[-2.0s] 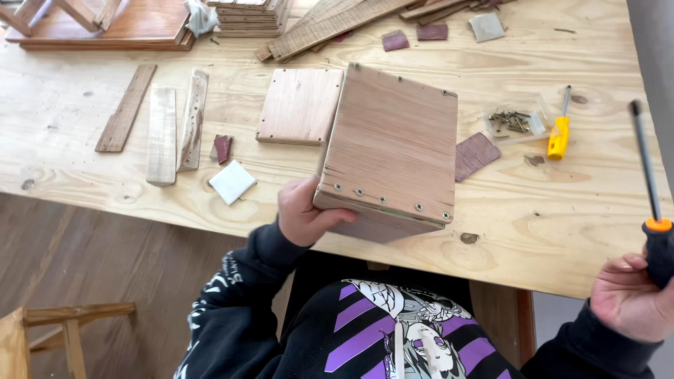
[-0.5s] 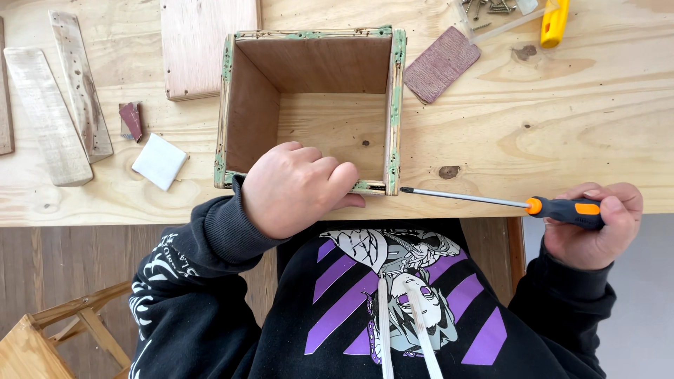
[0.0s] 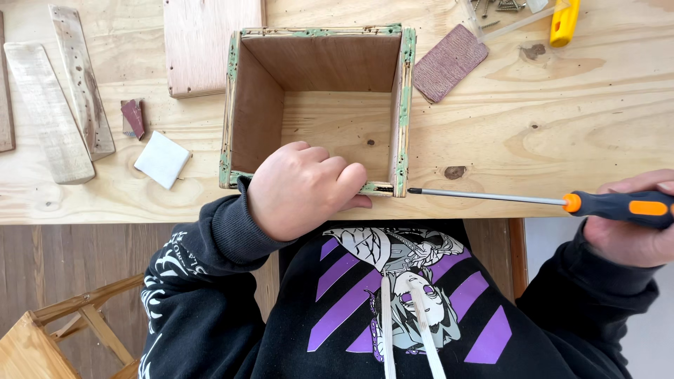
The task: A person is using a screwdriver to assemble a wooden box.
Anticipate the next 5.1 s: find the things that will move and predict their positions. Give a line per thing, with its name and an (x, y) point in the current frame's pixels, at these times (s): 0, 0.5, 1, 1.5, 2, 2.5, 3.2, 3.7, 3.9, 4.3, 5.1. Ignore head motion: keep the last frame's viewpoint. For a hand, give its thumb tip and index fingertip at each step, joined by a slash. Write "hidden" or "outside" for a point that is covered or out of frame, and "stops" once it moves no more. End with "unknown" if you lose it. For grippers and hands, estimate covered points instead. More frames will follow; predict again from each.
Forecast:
black and orange screwdriver: (556, 201) (550, 203) (533, 204) (517, 212) (505, 216) (538, 205) (544, 196) (546, 189) (550, 204) (546, 202) (543, 190)
right hand: outside/(653, 187) outside/(642, 195) (647, 196)/(631, 198) (618, 211)/(604, 215) (592, 216)/(585, 223) (633, 243)/(642, 177) (661, 200)/(637, 172) (652, 205)/(643, 172) outside/(653, 178) (655, 236)/(669, 176) (666, 217)/(646, 165)

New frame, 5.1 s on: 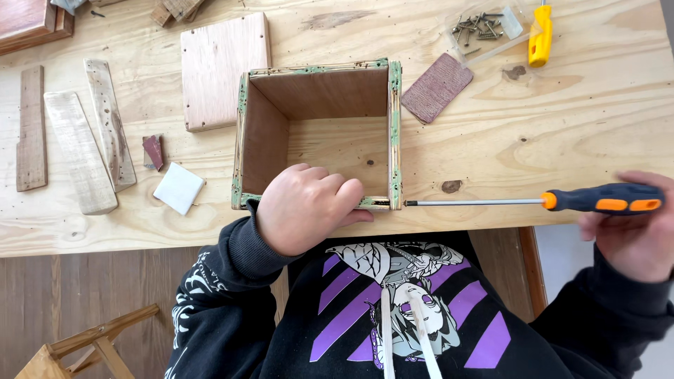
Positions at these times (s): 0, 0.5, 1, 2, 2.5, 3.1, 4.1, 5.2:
black and orange screwdriver: (536, 201) (533, 206) (525, 207) (535, 207) (536, 203) (542, 213) (468, 114) (468, 114)
right hand: (653, 221)/(631, 173) (667, 215)/(617, 180) (627, 204)/(592, 190) (625, 218)/(618, 177) (658, 221)/(624, 170) (635, 232)/(645, 192) (454, 182)/(439, 174) (416, 199)/(423, 198)

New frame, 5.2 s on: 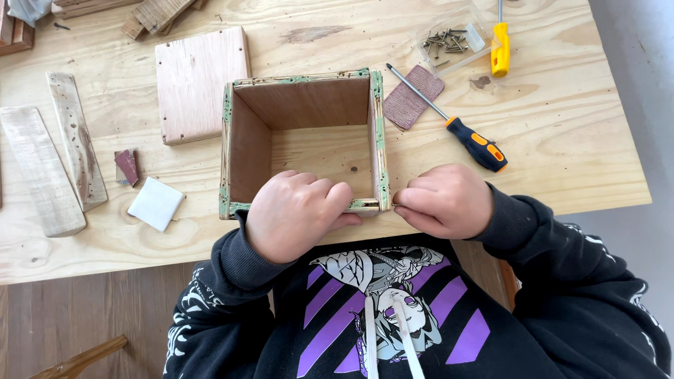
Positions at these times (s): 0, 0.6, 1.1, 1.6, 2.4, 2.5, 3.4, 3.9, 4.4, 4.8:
black and orange screwdriver: (447, 118) (447, 118) (483, 108) (495, 134) (523, 62) (517, 65) (514, 64) stops
left hand: (359, 217)/(331, 205) (363, 219)/(325, 209) (365, 220)/(323, 212) stops
right hand: (399, 205)/(405, 204) (455, 52)/(475, 49) (499, 141)/(500, 119) (530, 152)/(520, 146) (616, 29)/(591, 39) (628, 29)/(581, 41) (625, 51)/(571, 67) (630, 52)/(569, 64) (621, 76)/(578, 50) (622, 60)/(577, 64)

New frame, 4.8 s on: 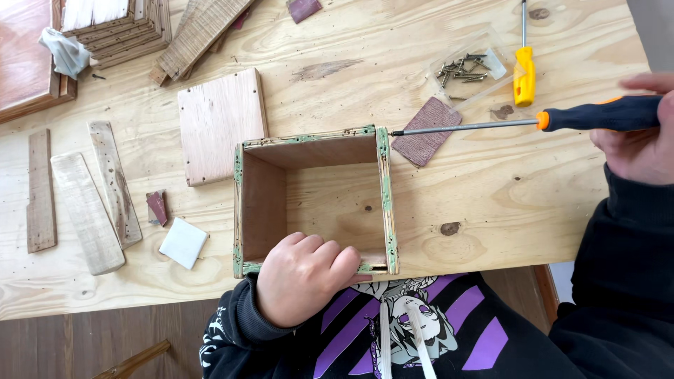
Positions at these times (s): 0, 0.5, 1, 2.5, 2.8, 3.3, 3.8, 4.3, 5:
small metal screw: (391, 134) (392, 136) (392, 137) (392, 136) (393, 137) (394, 136) (393, 137) (394, 137) (397, 146)
right hand: (673, 96)/(618, 95) (672, 91)/(600, 99) (673, 93)/(597, 94) (623, 116)/(628, 68) (643, 117)/(630, 74) (642, 110)/(638, 82) (666, 104)/(624, 86) (637, 122)/(648, 72) (665, 115)/(636, 82)

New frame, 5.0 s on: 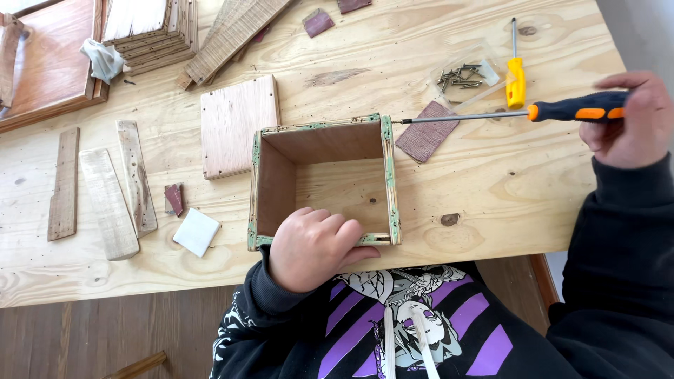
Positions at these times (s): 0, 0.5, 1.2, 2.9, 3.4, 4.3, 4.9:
open plywood box: (324, 182) (319, 195) (319, 198) (332, 184) (341, 179) (339, 175) (337, 173)
black and orange screwdriver: (523, 114) (566, 113) (418, 115) (619, 150) (506, 145) (494, 119) (491, 121)
right hand: (636, 98)/(612, 75) (671, 98)/(673, 86) (404, 125)/(394, 117) (670, 178)/(650, 163) (612, 139)/(584, 144) (591, 89)/(563, 106) (593, 84)/(562, 106)

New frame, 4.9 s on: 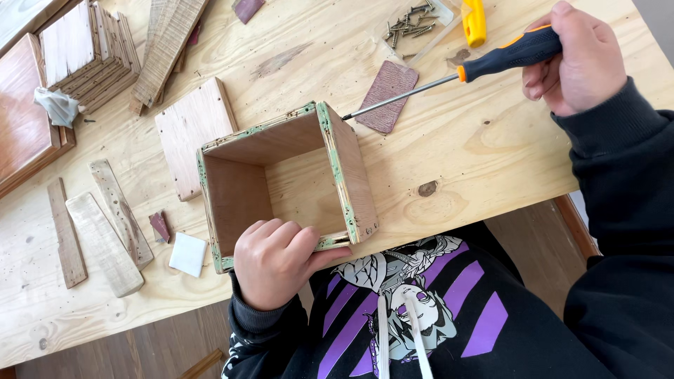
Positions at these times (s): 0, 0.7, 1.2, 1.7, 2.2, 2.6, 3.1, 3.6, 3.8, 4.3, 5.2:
right hand: (562, 4)/(530, 40) (562, 46)/(535, 41) (533, 32)/(524, 35) (534, 37)/(507, 63) (533, 28)/(514, 53) (540, 21)/(511, 58) (532, 38)/(518, 39) (536, 40)/(520, 37) (540, 34)/(523, 38) (531, 36)/(515, 29) (541, 30)/(512, 56)

